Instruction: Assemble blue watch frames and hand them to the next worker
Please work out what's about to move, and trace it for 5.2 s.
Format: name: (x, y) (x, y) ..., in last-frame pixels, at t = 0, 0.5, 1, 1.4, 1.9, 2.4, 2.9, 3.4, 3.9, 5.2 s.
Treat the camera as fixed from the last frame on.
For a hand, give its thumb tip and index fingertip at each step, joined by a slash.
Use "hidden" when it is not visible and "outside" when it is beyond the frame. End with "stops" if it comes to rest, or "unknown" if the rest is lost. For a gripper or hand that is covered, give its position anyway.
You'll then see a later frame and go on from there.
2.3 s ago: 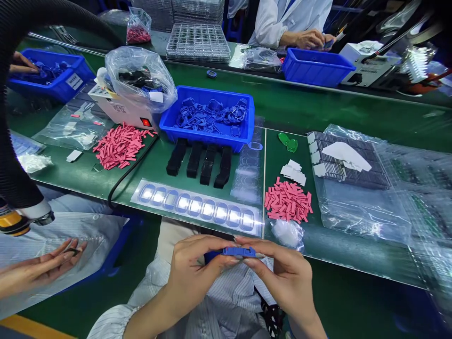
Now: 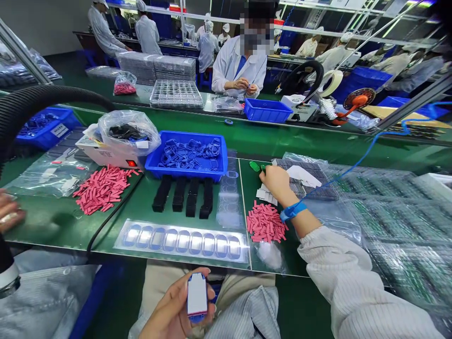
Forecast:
blue watch frame with white backing: (210, 292) (187, 281) (182, 278) (189, 279) (194, 288) (194, 290) (200, 283) (218, 296) (211, 287) hidden
green circuit board: (263, 169) (212, 249) (199, 257) (200, 272) (179, 290) (173, 295) (174, 296) (193, 306) (196, 294) (257, 144)
right hand: (258, 172)/(263, 169) (238, 236)/(228, 234) (230, 259)/(217, 246) (238, 275)/(228, 249) (228, 294)/(213, 268) (230, 293)/(208, 273) (226, 294)/(222, 259) (225, 296)/(222, 293) (227, 295)/(220, 282) (242, 198)/(239, 189)

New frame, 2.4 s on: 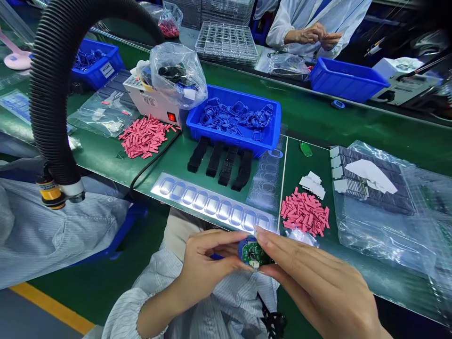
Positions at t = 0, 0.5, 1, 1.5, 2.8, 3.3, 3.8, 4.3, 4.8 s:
blue watch frame with white backing: (247, 251) (256, 247) (269, 265) (262, 254) hidden (365, 91) outside stops
green circuit board: hidden hidden (271, 272) (268, 260) hidden (363, 92) hidden hidden hidden
left hand: (253, 263)/(249, 234) (250, 249)/(254, 236) (250, 268)/(275, 253) (251, 255)/(265, 240) (248, 216)/(247, 195) unknown
right hand: (270, 264)/(259, 240) (267, 264)/(268, 231) (267, 265)/(263, 261) (265, 265)/(260, 251) (296, 176)/(292, 166) (319, 117)/(327, 111) (294, 153)/(295, 152) (235, 184)/(242, 188) (240, 184)/(244, 187)

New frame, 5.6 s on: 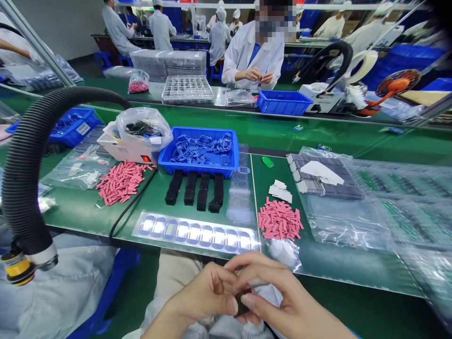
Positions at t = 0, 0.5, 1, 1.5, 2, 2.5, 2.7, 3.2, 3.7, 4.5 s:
small dark LCD glass: (242, 301) (254, 287) (259, 291) (257, 282) (232, 261) (253, 289) (265, 305) (259, 304) (262, 305) (250, 279)
left hand: (237, 309)/(256, 305) (256, 301)/(265, 275) (264, 313)/(267, 280) (264, 298)/(259, 273) (236, 263)/(232, 251) (258, 299)/(260, 280) (248, 303)/(279, 312) (266, 323)/(268, 292) (271, 330)/(272, 294) (258, 290)/(252, 270)
right hand: (246, 293)/(240, 295) (265, 277)/(263, 283) (267, 278)/(265, 287) (278, 293)/(273, 299) (285, 258)/(284, 252) (254, 296)/(246, 278) (254, 318)/(262, 292) (271, 291)/(269, 297) (274, 291)/(271, 297) (291, 294)/(289, 299)

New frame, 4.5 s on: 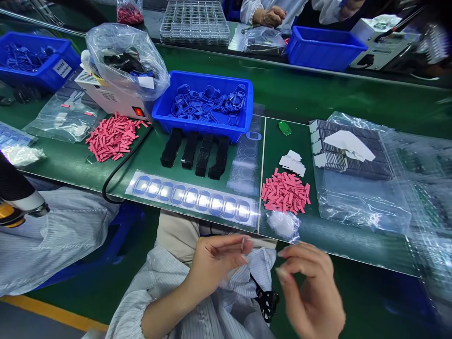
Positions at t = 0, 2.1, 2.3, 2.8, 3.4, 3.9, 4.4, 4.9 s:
small dark LCD glass: (243, 246) hidden (256, 200) (258, 202) (263, 203) (244, 237) (234, 244) (217, 236)
blue watch frame: hidden hidden hidden (197, 93) (236, 207) (225, 237) (233, 245) (217, 236)
left hand: (251, 257)/(247, 237) (206, 112)/(201, 112) (206, 113)/(201, 112) (207, 96)/(205, 103) (234, 208)/(236, 192) (235, 252)/(235, 209) (236, 264)/(223, 213) (211, 244)/(220, 217)

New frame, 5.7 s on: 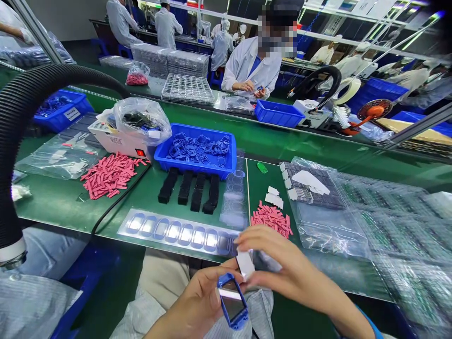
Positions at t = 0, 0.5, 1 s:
small dark LCD glass: (232, 301) (244, 317) (247, 313)
blue watch frame: (232, 301) (244, 315) (247, 311)
small white backing sheet: (245, 265) (249, 288) (250, 283)
left hand: (222, 294)/(241, 282) (234, 316)/(248, 299) (237, 313)/(251, 299)
right hand: (248, 285)/(239, 253) (247, 301)/(231, 279) (260, 315)/(253, 312)

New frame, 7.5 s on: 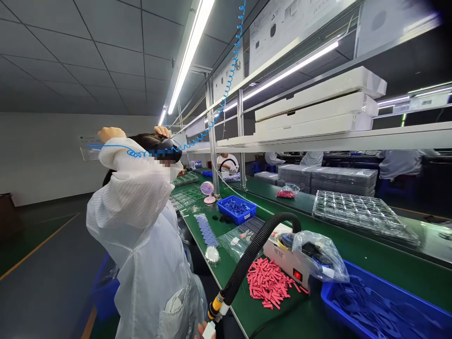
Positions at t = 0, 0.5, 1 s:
left hand: (173, 258)/(181, 255) (171, 244)/(180, 242) (186, 250)/(188, 244)

